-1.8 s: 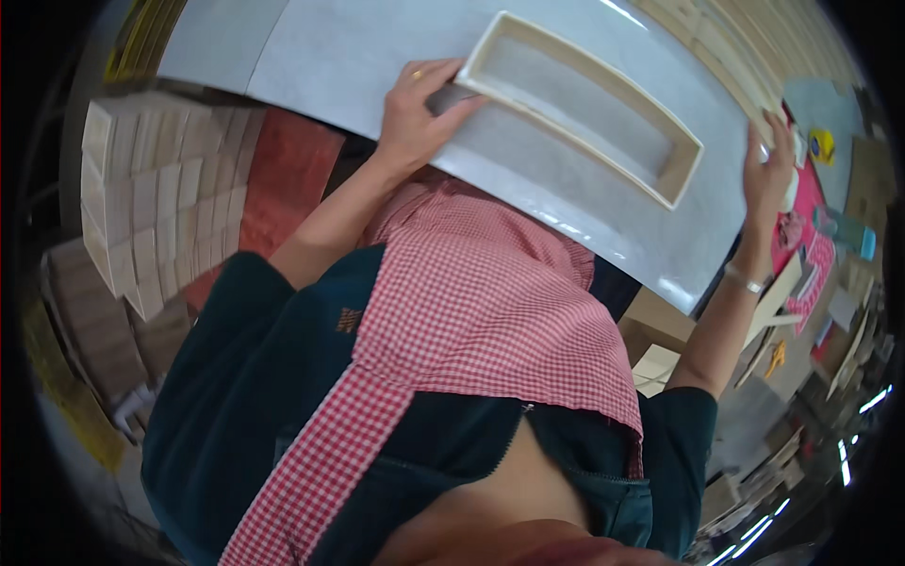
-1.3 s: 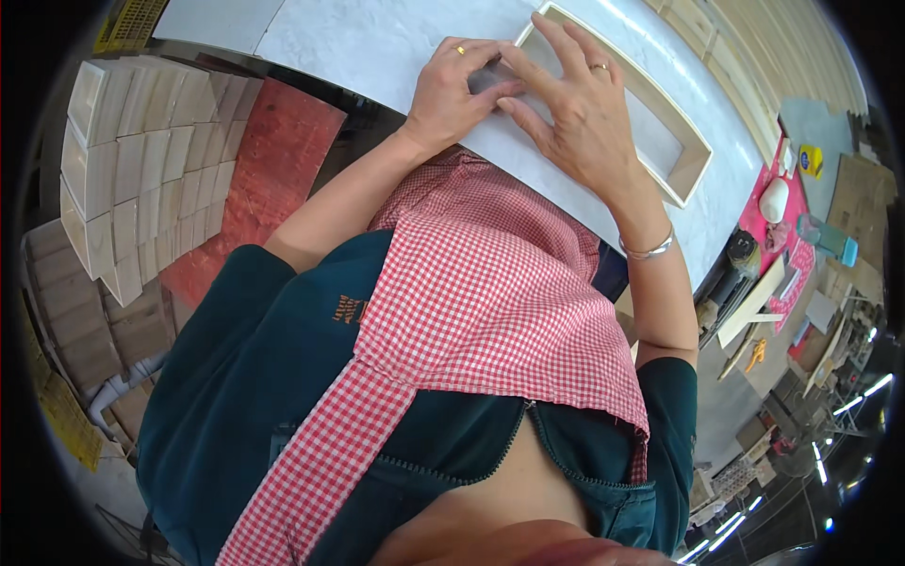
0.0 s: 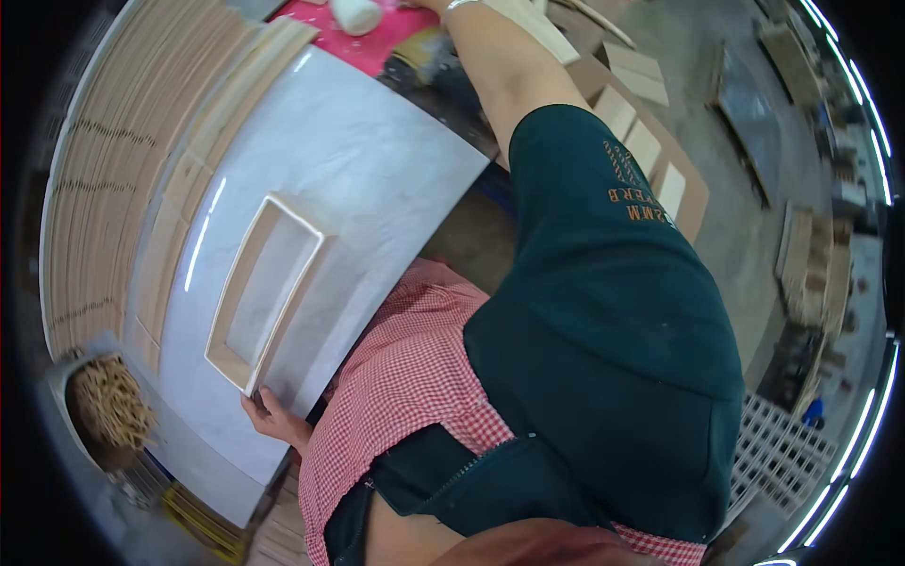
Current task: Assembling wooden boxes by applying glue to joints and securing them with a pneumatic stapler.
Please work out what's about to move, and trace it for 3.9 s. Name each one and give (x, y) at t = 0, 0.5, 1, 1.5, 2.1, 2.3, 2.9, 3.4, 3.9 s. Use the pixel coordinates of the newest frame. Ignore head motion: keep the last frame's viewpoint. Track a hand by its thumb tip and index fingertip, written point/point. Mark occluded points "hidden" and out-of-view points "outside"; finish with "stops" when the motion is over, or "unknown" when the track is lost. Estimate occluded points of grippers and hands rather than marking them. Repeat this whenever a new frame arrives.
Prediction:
wide wooden panel: (532, 24) (532, 24) outside (249, 290) (253, 312) (254, 309) (262, 301) (266, 296) (261, 289)
left hand: (263, 392)/(247, 380) (249, 385)/(236, 373) (270, 396)/(242, 388) (266, 386)/(249, 383) (257, 376)/(248, 375) (257, 378)/(249, 376) (258, 381)/(248, 380) (260, 386)/(252, 384) (232, 401)/(235, 399)
right hand: outside (612, 85)/(613, 104) (531, 38)/(553, 33) (331, 225)/(265, 206) (320, 232)/(262, 232) (320, 226)/(265, 229) (351, 201)/(336, 191) (350, 220)/(351, 218) (529, 142)/(529, 128)

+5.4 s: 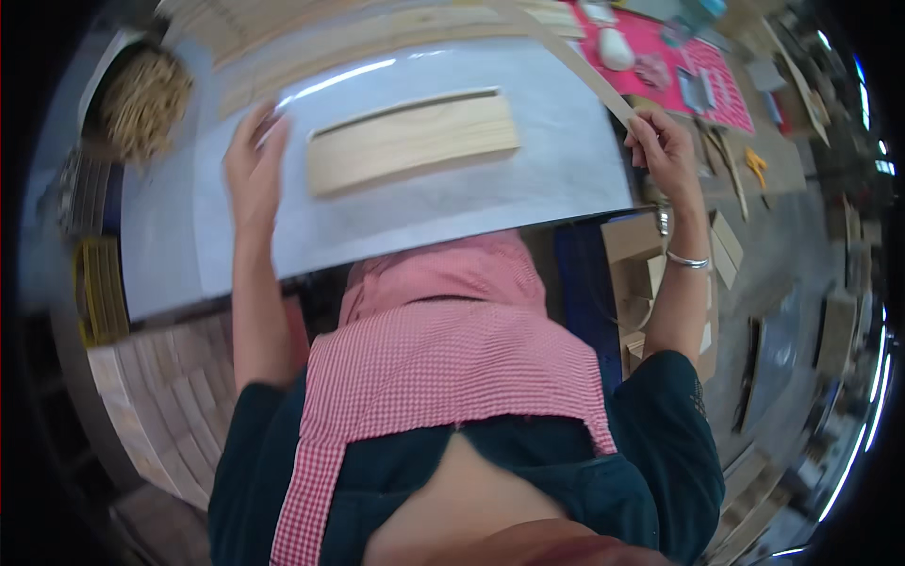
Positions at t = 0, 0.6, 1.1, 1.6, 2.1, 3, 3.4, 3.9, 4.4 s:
narrow wooden strip: (568, 57) (397, 93) (402, 102) (401, 103) (401, 99) (403, 106) stops
left hand: (283, 126)/(275, 104) (309, 121)/(309, 107) (316, 127)/(315, 120) (315, 131)/(313, 123) (316, 119)/(314, 112) (316, 127)/(313, 130) (310, 134)/(308, 134) (300, 152)/(301, 150) (301, 155)/(304, 153)
right hand: (636, 120)/(628, 123) (507, 73)/(503, 69) (500, 81)/(499, 75) (501, 85)/(498, 79) (501, 77)/(499, 74) (504, 82)/(508, 83) (509, 88)/(509, 86) (516, 104)/(514, 98) (513, 108)/(511, 102)

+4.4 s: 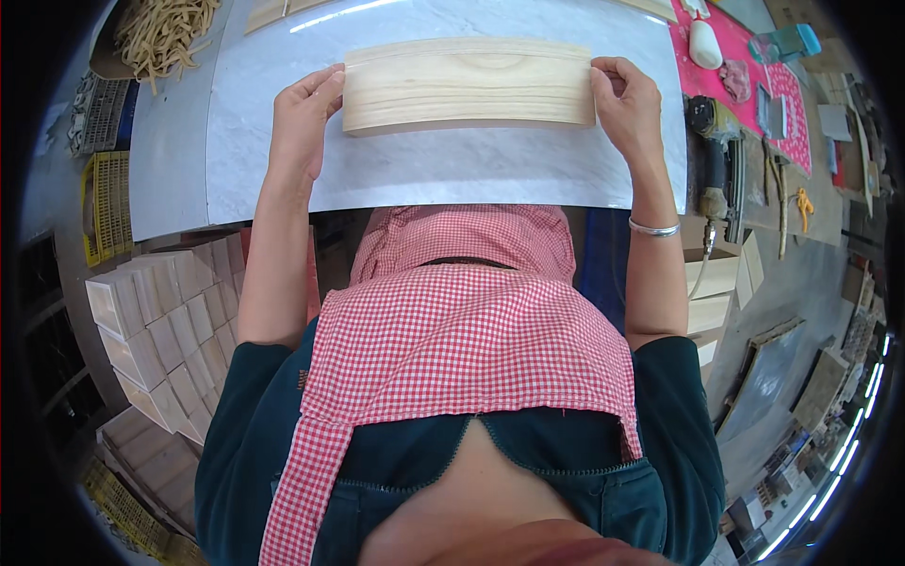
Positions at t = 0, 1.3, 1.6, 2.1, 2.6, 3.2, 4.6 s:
wide wooden panel: (468, 88) (476, 89) (479, 82) (489, 82) (495, 84) (487, 84) (487, 83)
left hand: (339, 76)/(343, 73) (532, 126)/(548, 50) (529, 127)/(549, 52) (525, 121)/(549, 48) unknown
right hand: (595, 75)/(593, 68) (583, 82)/(584, 72) (580, 82)/(582, 70) (590, 130)/(595, 114) (589, 136)/(588, 130) (588, 104)/(592, 91) (587, 134)/(587, 130)

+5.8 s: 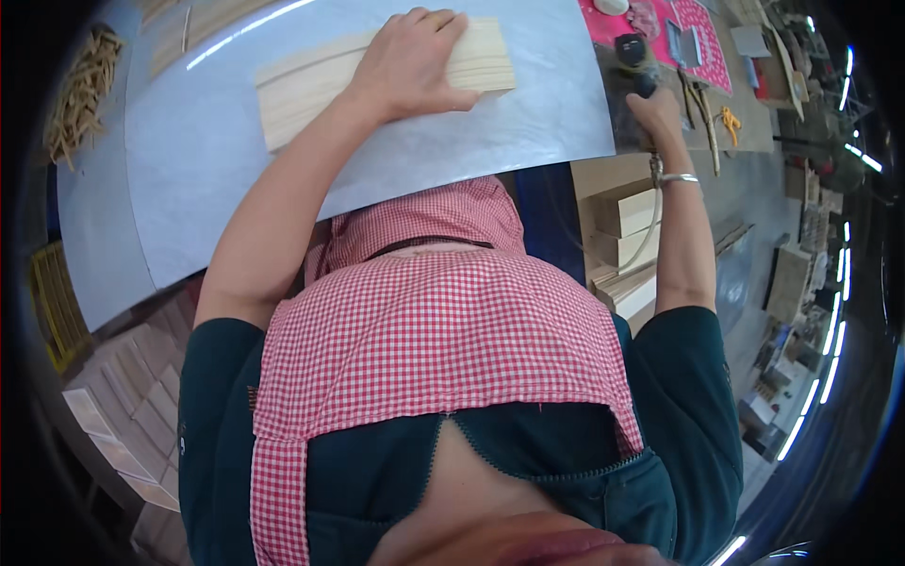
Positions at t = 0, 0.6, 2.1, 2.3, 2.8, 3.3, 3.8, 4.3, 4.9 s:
rectangular wooden box frame: (385, 88) (385, 88) (385, 88) (385, 88) (385, 88) (385, 88) (393, 84) (443, 62) (439, 65)
wide wooden panel: (385, 82) (385, 82) (385, 82) (385, 82) (385, 82) (385, 82) (388, 70) (440, 49) (438, 55)
narrow wooden strip: (372, 41) (372, 41) (372, 41) (372, 41) (372, 41) (372, 41) (383, 31) (472, 6) hidden
pneumatic stapler: (638, 71) (607, 104) (592, 59) (591, 35) (573, 12) (573, 5) (597, 68) (570, 77) (561, 75)
left hand: (469, 89)/(464, 22) (484, 87)/(463, 34) (481, 92)/(466, 24) (472, 85)/(466, 19) (474, 86)/(465, 20) (463, 90)/(451, 15) (331, 129)/(310, 60) (383, 113)/(358, 64) (386, 123)/(356, 77)
right hand: (637, 102)/(647, 102) (593, 141)/(615, 161) (577, 92)/(600, 116) (578, 69)/(601, 94) (565, 42)/(594, 70) (566, 42)/(592, 63) (588, 110)/(607, 126) (560, 119)/(582, 133) (547, 120)/(570, 138)

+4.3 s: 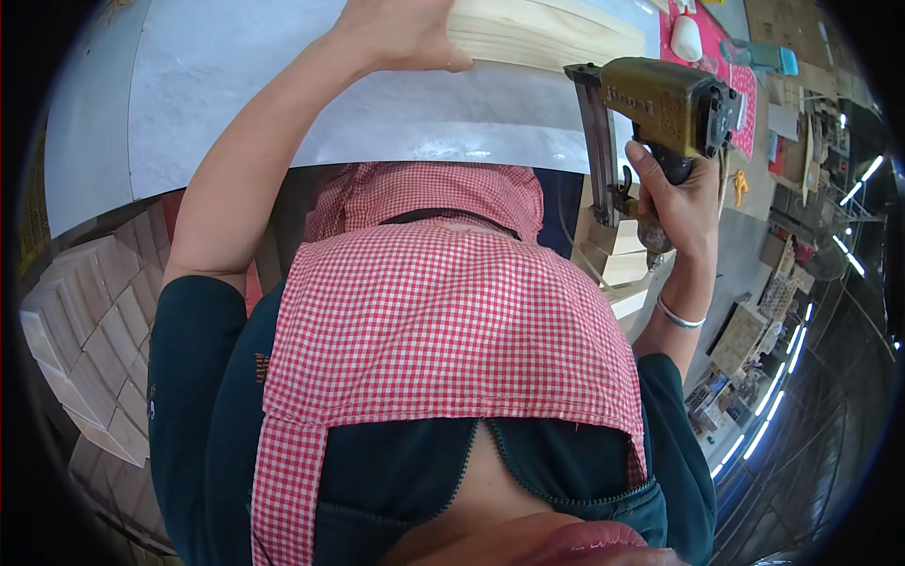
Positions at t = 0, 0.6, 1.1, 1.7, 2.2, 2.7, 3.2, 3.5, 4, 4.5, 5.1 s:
rectangular wooden box frame: (530, 45) (527, 47) (531, 40) (518, 20) (519, 38) (527, 31) (527, 22) (522, 30) (518, 23) stops
wide wooden panel: (534, 33) (531, 37) (531, 27) (517, 12) (525, 23) (534, 26) (535, 18) (531, 25) (525, 20) stops
narrow wooden strip: (580, 6) hidden hidden hidden hidden outside outside outside hidden hidden hidden
pneumatic stapler: (659, 119) (653, 114) (620, 98) (556, 77) (609, 94) (636, 133) (606, 77) (554, 39) (531, 10) outside outside
left hand: (457, 71)/(442, 12) (457, 83)/(434, 24) (418, 76)/(414, 17) (413, 86)/(419, 33) (416, 87)/(415, 29) (434, 63)/outside (439, 63)/outside (446, 63)/outside (453, 64)/outside stops
right hand: (631, 148)/(641, 166) (620, 145)/(630, 167) (591, 141)/(604, 151) (528, 134)/(546, 124) (569, 138)/(581, 146) (606, 158)/(611, 169) (572, 123)/(587, 132) (535, 91)/(556, 96) (516, 61)/(545, 72) (532, 33)/(571, 52) (536, 1)/(582, 28)

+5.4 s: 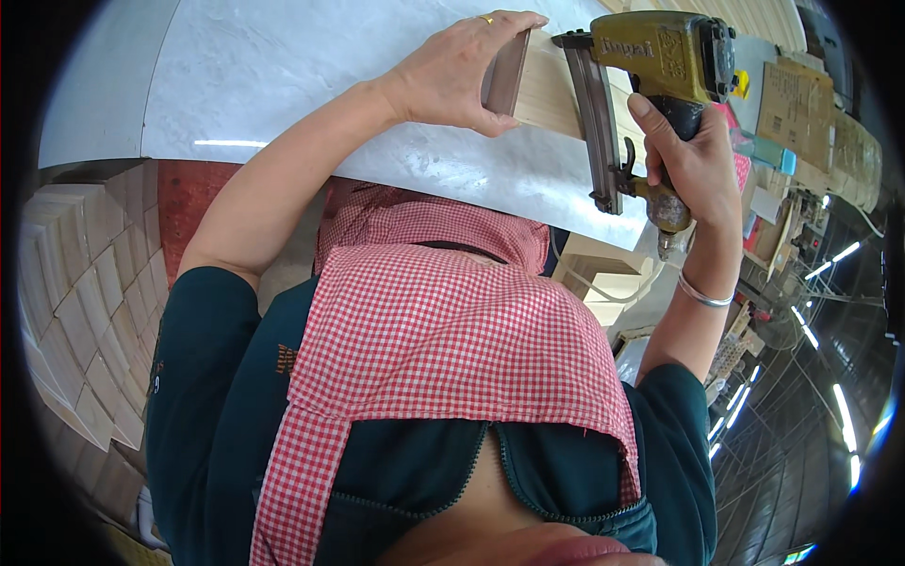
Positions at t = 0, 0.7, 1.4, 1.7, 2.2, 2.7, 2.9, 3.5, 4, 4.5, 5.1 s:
rectangular wooden box frame: (588, 93) (598, 108) (595, 104) (593, 104) (589, 106) (588, 107) (589, 105) (620, 108) (629, 102) (650, 128) (642, 128)
wide wooden panel: (597, 102) (601, 111) (602, 112) (601, 112) (594, 111) (591, 107) (591, 105) (636, 91) (633, 94) (654, 114) (650, 114)
narrow wooden strip: hidden (615, 75) (616, 74) (614, 74) (610, 77) (611, 72) (611, 72) (649, 63) (652, 111) (670, 127) (665, 126)
pneumatic stapler: (658, 71) (724, 130) (706, 122) (702, 118) (720, 141) (698, 197) (681, 190) (681, 218) stops
left hand: (515, 123)/(541, 20) (560, 109)/(591, 46) (578, 121)/(595, 89) (573, 125)/(593, 86) (571, 130)/(600, 82) (597, 147)/(619, 96) (593, 148)/(618, 95) (614, 121)/(618, 54) outside/(641, 34) (627, 22)/(649, 60) (634, 36)/(645, 61)
right hand: (628, 102)/(646, 129) (698, 146)/(701, 174) (680, 140)/(685, 165) (677, 138)/(683, 158) (694, 155)/(693, 179) (678, 215)/(690, 217) (662, 208)/(678, 210) (654, 192)/(664, 184) (689, 160)/(699, 131) (640, 146)/(669, 115) (625, 141)/(645, 118)

